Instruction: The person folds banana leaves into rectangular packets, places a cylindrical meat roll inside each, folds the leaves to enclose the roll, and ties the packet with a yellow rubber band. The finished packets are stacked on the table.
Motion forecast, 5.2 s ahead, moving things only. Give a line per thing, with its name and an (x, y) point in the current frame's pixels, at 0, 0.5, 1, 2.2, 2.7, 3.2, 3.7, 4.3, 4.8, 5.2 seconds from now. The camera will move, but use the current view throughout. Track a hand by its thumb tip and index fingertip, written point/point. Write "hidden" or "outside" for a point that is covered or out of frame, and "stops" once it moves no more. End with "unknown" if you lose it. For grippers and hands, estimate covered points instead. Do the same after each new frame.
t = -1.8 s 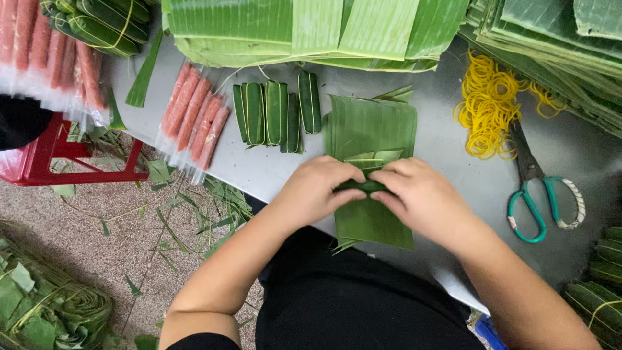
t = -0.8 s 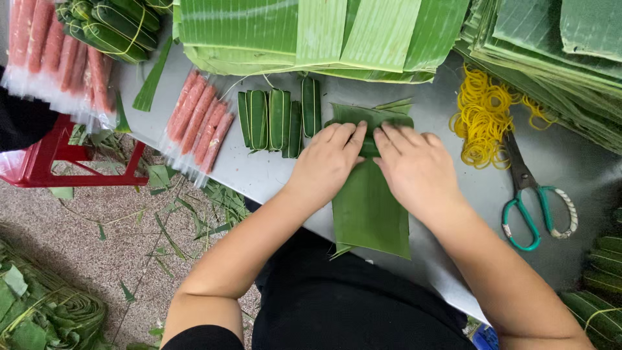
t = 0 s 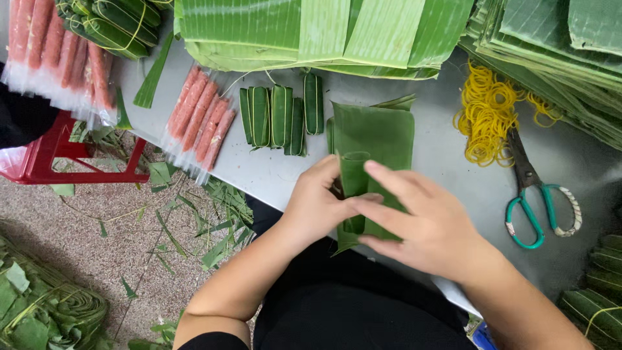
banana leaf packet: (354, 190) (373, 205) (388, 225) (397, 223) (391, 221) (374, 208) (371, 192) (371, 219) (370, 204) (344, 212)
yellow rubber band: hidden hidden hidden hidden hidden (402, 197) (364, 196) (388, 183) (388, 212) (353, 212)
left hand: (372, 202)/(366, 170) (359, 248)/(376, 168) (374, 225)/(391, 195) (398, 252)/(394, 182) (388, 258)/(390, 178) (360, 252)/(392, 166) (364, 233)/(375, 161) (382, 231)/(367, 204) (383, 248)/(373, 159) (340, 254)/(352, 168)
right hand: (369, 234)/(363, 200) (373, 252)/(377, 193) (378, 229)/(373, 204) (416, 187)/(394, 182) (499, 126)/(506, 122) (421, 182)/(414, 190) (373, 237)/(382, 236) (384, 196)/(378, 153) (386, 214)/(364, 183) (374, 170)/(365, 174)

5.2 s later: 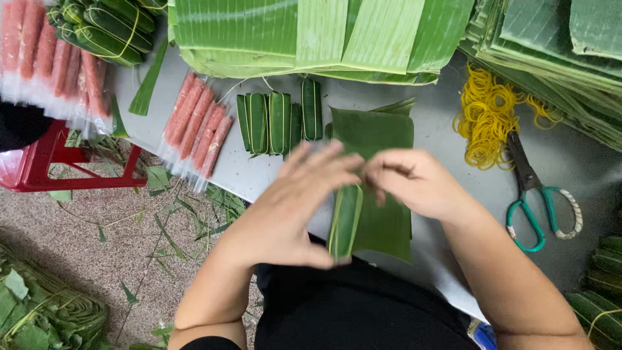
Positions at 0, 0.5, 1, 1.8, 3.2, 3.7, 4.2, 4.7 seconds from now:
banana leaf packet: (345, 220) (298, 114) (301, 115) (306, 117) stops
banana leaf strips: (382, 35) (385, 27) (283, 99) (250, 120) (330, 221) (366, 239) (371, 177) (372, 177)
left hand: (341, 261)/(353, 175) (297, 164)/(309, 124) (279, 129)/(329, 99) (304, 143)/(319, 133) (319, 183)/(339, 186) (366, 247)/(358, 243) (234, 137)/(230, 130) (227, 137)/(226, 118)
right hand: (375, 175)/(365, 179) (353, 78)/(362, 38) (352, 182)/(339, 158) (408, 195)/(392, 195) (355, 238)/(332, 218) (376, 216)/(389, 218) (370, 220)/(351, 204) (369, 221)/(350, 205)

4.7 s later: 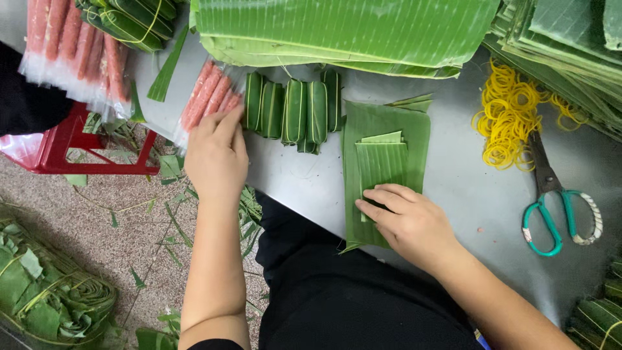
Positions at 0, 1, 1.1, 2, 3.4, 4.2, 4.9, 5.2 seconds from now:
banana leaf packet wrapper: (386, 175) (386, 175) (386, 175) (386, 175) (394, 176) (388, 167) (388, 152) (376, 190)
left hand: (237, 130)/(237, 111) (352, 193)/(366, 194) (362, 199)/(358, 202) (379, 202)/(382, 185) (381, 185)/(376, 173) (375, 188)/(377, 173) (372, 165)/(383, 135) (389, 215)/(392, 179)
right hand: (377, 220)/(358, 203) (422, 199)/(412, 212) (420, 204)/(419, 215) (399, 209)/(402, 190) (395, 214)/(395, 194) (390, 186)/(386, 164) (392, 168)/(395, 136) (403, 186)/(381, 158)

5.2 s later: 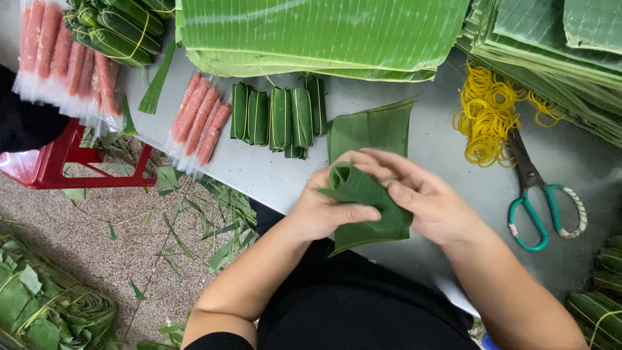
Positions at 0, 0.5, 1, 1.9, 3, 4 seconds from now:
banana leaf packet wrapper: (360, 187) (362, 189) (352, 205) (384, 216) (389, 226) (386, 222)
left hand: (377, 213)/(379, 177) (375, 208)/(367, 162) (365, 250)/(355, 173) (350, 215)/(390, 216) (386, 255)/(386, 185) (383, 263)/(381, 179)
right hand: (390, 184)/(369, 157) (363, 232)/(355, 193) (359, 235)/(349, 190) (367, 219)/(365, 192) (397, 191)/(383, 190) (486, 130)/(488, 128)

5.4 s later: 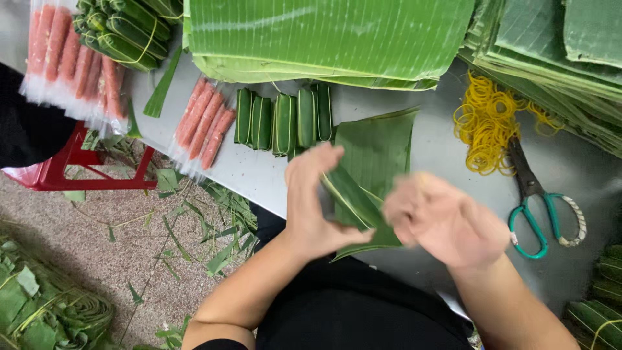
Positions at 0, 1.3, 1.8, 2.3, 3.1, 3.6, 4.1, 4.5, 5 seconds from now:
banana leaf packet wrapper: (350, 199) (264, 131) (271, 124) stops
yellow rubber band: (367, 195) (262, 133) hidden hidden hidden hidden hidden hidden hidden
large banana leaf: (328, 35) (329, 31) (391, 23) (402, 87) (394, 99) (424, 95) (457, 16) (370, 33) (370, 33)
torn banana leaf piece: hidden hidden hidden hidden hidden (186, 125) (72, 190) (340, 170) (358, 236)
left hand: (372, 210)/(324, 149) (280, 164)/(246, 111) (292, 170)/(294, 146) (296, 135)/(306, 120) (322, 154)/(324, 135) (186, 132)/(200, 100) (21, 188)/outside (328, 217)/(339, 197) (369, 206)/(377, 200)
right hand: (450, 213)/(400, 197) (378, 93)/(387, 48) outside (379, 184)/(370, 164) (354, 204)/(350, 176) (397, 179)/(387, 183) (405, 6)/(393, 20) (345, 198)/(322, 139) (368, 231)/(377, 199)

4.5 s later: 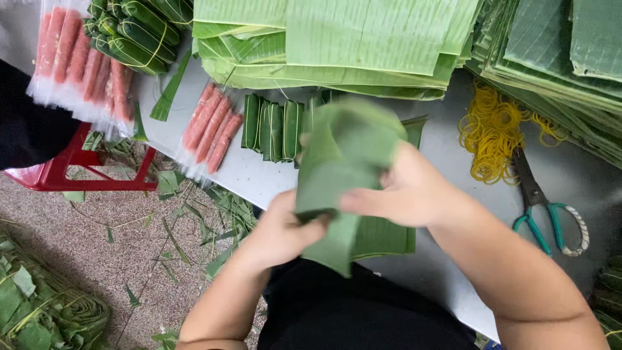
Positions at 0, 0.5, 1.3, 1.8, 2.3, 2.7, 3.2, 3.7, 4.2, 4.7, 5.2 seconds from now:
torn banana leaf piece: (342, 175) (359, 241) (370, 184) (373, 184) (376, 186) (375, 184) (378, 179) (376, 175) (377, 195) (374, 193) (380, 189)
pink meat roll in plastic: (224, 143) (224, 143) (229, 130) (312, 194) (376, 211) (379, 204) hidden hidden hidden hidden hidden
dark green banana leaf sheet: (384, 233) (384, 233) (384, 233) (384, 233) (384, 233) (384, 233) (384, 233) (384, 233) (393, 184) (389, 186) (394, 180)
left hand: (329, 222)/(340, 202) (370, 211)/(378, 205) (229, 140)/(215, 130) (314, 206)/(309, 196) (348, 205)/(343, 206) (367, 237)/(366, 212) (367, 217)/(371, 201) (364, 224)/(374, 208) (359, 258)/(365, 239) (358, 233)/(378, 220) (371, 211)/(373, 190)
right hand: (349, 203)/(326, 145) (370, 236)/(379, 204) (370, 228)/(350, 209) (368, 225)/(361, 189) (398, 217)/(402, 231) (384, 234)/(384, 209) (390, 218)/(387, 194) (394, 200)/(386, 181) (395, 232)/(386, 205) (395, 262)/(387, 205) (387, 222)/(385, 196)

